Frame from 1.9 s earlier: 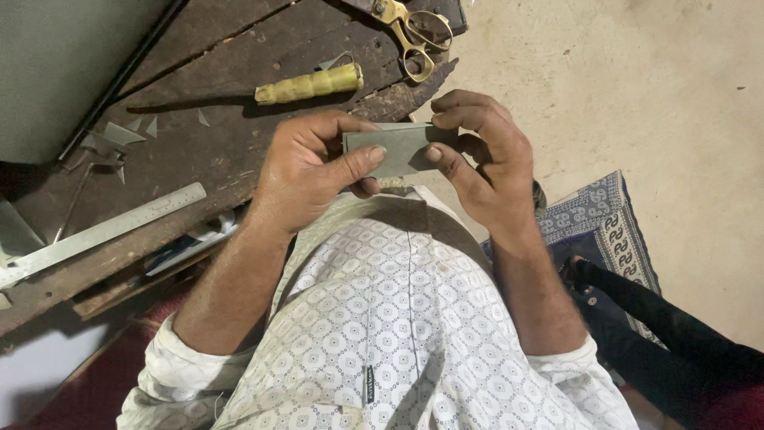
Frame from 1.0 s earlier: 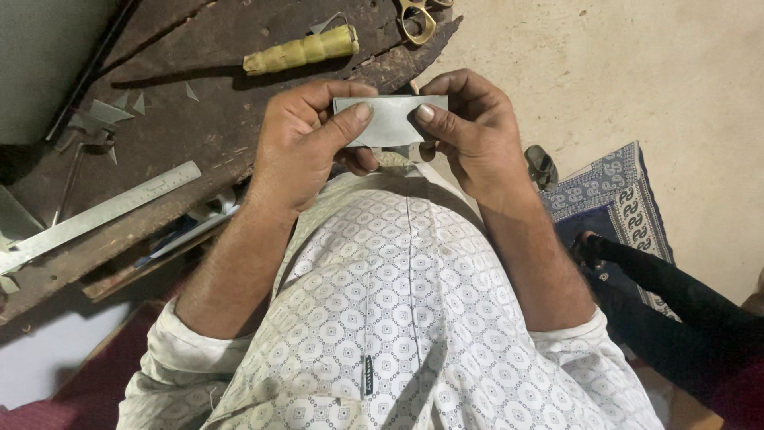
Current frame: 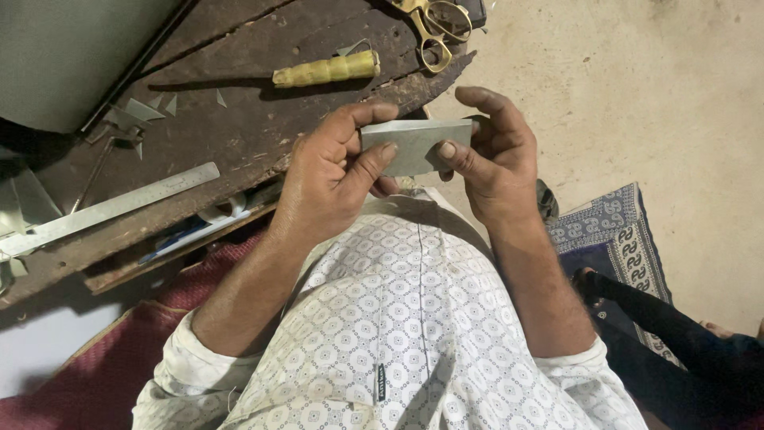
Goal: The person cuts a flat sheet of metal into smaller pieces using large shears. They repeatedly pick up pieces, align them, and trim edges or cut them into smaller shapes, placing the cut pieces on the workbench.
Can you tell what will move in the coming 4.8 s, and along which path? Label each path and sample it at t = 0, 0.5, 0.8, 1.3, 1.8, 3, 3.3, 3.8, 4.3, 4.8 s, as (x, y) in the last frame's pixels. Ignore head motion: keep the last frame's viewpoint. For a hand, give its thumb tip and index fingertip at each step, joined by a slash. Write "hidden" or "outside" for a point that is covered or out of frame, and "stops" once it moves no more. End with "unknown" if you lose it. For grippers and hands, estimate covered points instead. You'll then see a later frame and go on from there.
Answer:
grey-green sheet pieces: (417, 146) (408, 160) (377, 156) (302, 136) (284, 89) outside outside outside outside outside
large brass-handled shears: (418, 10) (418, 10) (418, 10) (418, 10) outside (467, 69) (416, 70) (400, 27) (404, 52) (398, 57)
left hand: (391, 150)/(391, 114) (382, 165)/(375, 116) (366, 169)/(376, 160) (286, 148)/(298, 147) (271, 101)/(287, 104) outside outside outside outside outside
right hand: (444, 147)/(457, 105) (442, 157)/(450, 134) (412, 145)/(412, 126) (369, 45)/(362, 23) outside (440, 84)/(454, 111) (417, 111)/(393, 99) (357, 93)/(351, 59) (346, 94)/(355, 74) (341, 107)/(346, 94)

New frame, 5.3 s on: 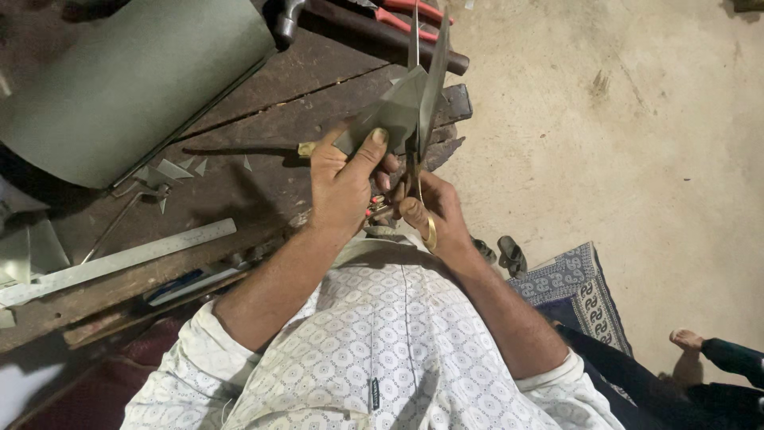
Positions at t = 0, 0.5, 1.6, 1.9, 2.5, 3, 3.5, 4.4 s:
grey-green sheet pieces: (387, 113) (378, 122) (354, 192) (353, 181) (373, 166) (384, 172) (388, 170) (340, 110)
large brass-handled shears: (417, 155) (412, 157) (407, 131) (385, 150) (405, 143) (412, 147) (415, 148) (386, 185)
left hand: (377, 132)/(384, 134) (369, 137)/(376, 139) (351, 198)/(357, 196) (349, 181)/(350, 167) (349, 152)/(364, 167) (368, 160)/(380, 171) (377, 151)/(372, 180) (326, 77)/(330, 104)
right hand: (408, 206)/(397, 200) (399, 208)/(396, 206) (387, 187)/(388, 180) (371, 215)/(369, 209) (390, 205)/(379, 201) (395, 211)/(384, 206) (395, 208)/(390, 208) (386, 261)/(384, 230)

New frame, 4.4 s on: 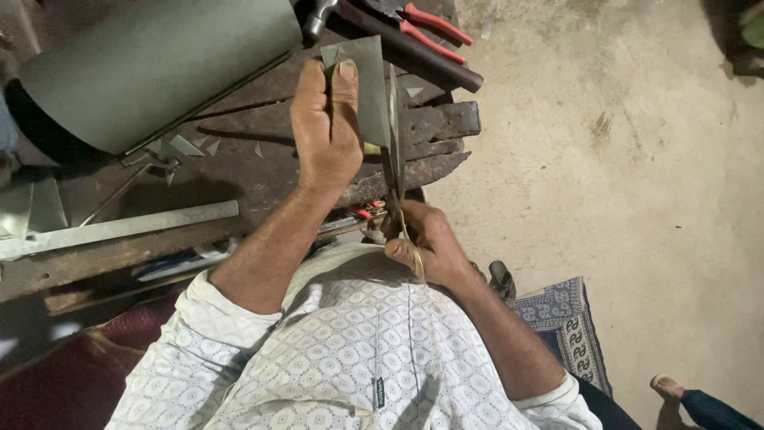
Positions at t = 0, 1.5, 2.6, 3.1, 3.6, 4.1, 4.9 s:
grey-green sheet pieces: (362, 91) (386, 156) (436, 136) (447, 126) (446, 118) (415, 59) (427, 58)
large brass-handled shears: (396, 179) (446, 168) (493, 134) (499, 125) (496, 123) (429, 153) (440, 141)
left hand: (353, 55)/(352, 85) (384, 131)/(378, 152) (439, 123)/(445, 132) (442, 108)/(454, 117) (439, 102)/(443, 116) (400, 31)/(413, 48) (419, 35)/(442, 37)
right hand: (390, 252)/(388, 226) (415, 211)/(412, 207) (453, 180)/(444, 179) (459, 168)/(451, 169) (454, 169)/(448, 166) (413, 217)/(403, 191) (405, 209)/(407, 197)

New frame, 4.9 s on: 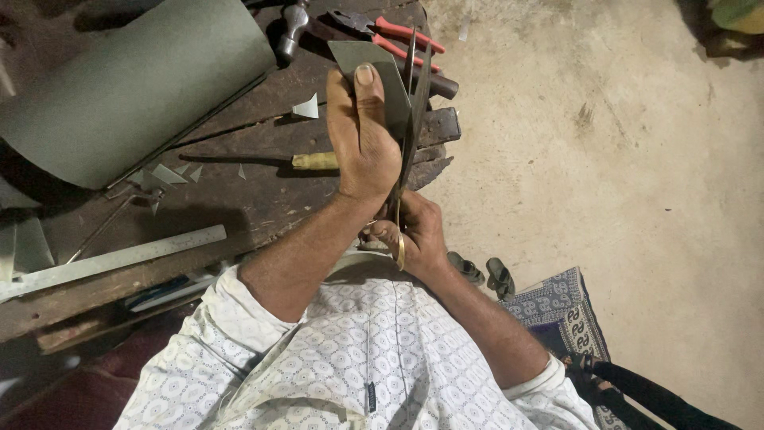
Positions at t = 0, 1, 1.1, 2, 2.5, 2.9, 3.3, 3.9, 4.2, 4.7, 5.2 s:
grey-green sheet pieces: (378, 90) (386, 95) (386, 97) (389, 111) (400, 126) (404, 140) (393, 141) (369, 145) (310, 152) (203, 212) (113, 260)
large brass-handled shears: (406, 161) (415, 167) (414, 168) (410, 168) (417, 173) (423, 177) (418, 173) (404, 178) (405, 167) (400, 141) (389, 123)
yellow-handled file: (301, 161) (301, 161) (301, 161) (301, 161) (301, 161) (301, 161) (301, 161) (301, 161) (301, 161) (301, 161) (278, 177)
left hand: (368, 70)/(393, 68) (381, 89)/(398, 90) (381, 89)/(399, 85) (380, 102)/(392, 107) (395, 119)/(409, 117) (401, 136)/(407, 138) (390, 143)/(399, 139) (352, 123)/(366, 122) (298, 130)/(318, 134) (209, 209)/(179, 175) (99, 247)/(98, 237)
right hand: (374, 230)/(379, 215) (400, 236)/(395, 220) (396, 235)/(397, 222) (390, 231)/(390, 219) (397, 230)/(398, 226) (411, 235)/(407, 223) (403, 231)/(402, 221) (401, 245)/(395, 225) (385, 219)/(396, 202) (395, 176)/(416, 158) (312, 185)/(308, 170)

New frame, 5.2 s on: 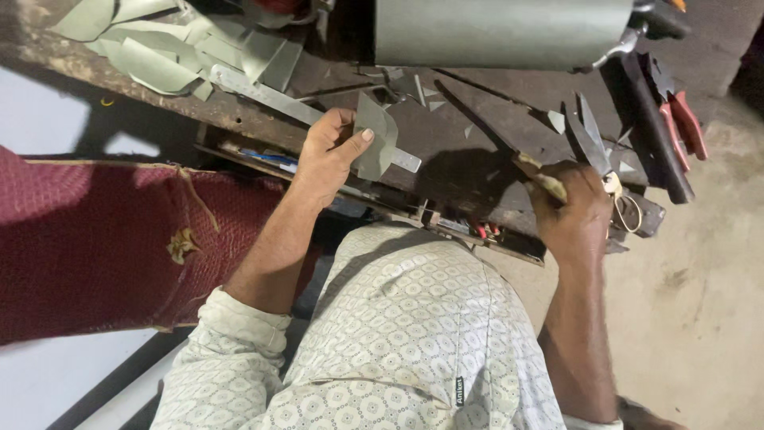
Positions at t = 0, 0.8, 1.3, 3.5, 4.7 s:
grey-green sheet pieces: (374, 136) (327, 126) (406, 144) hidden (405, 132)
left hand: (379, 121)/(376, 111) (327, 102)/(313, 84) (407, 131)/(395, 109) (487, 174)/(493, 152) (405, 124)/(411, 102)
right hand: (534, 188)/(546, 175) (488, 199)/(501, 184) (517, 230)/(528, 217) outside (444, 289)/(462, 282)

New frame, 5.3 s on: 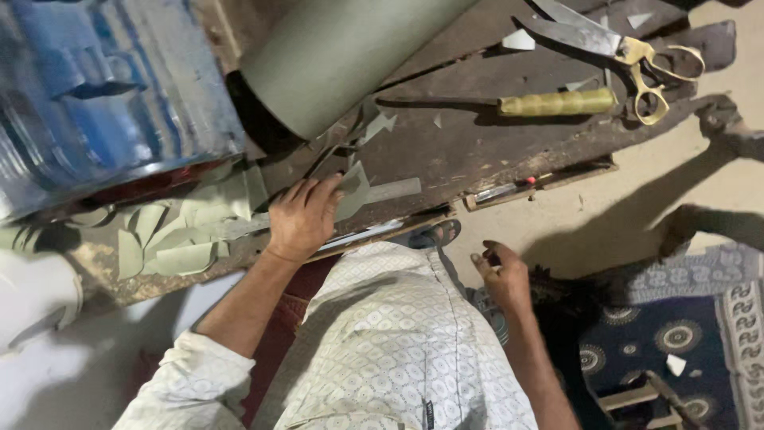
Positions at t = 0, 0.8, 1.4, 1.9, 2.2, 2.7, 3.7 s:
grey-green sheet pieces: (350, 191) (321, 192) (343, 185) (325, 198) (277, 212) (245, 233) (264, 185)
left hand: (344, 187)/(340, 169) (314, 193)/(298, 184) (328, 187)/(319, 179) (314, 188)/(306, 181) (272, 215)/(274, 204) (239, 232)/(244, 219) (233, 220)/(223, 200)
right hand: (463, 245)/(478, 230) (410, 285)/(457, 279) (429, 277)/(461, 285) (418, 292)/(443, 296) (379, 271)/(392, 263) (256, 238)/(258, 219) (274, 184)/(272, 177)

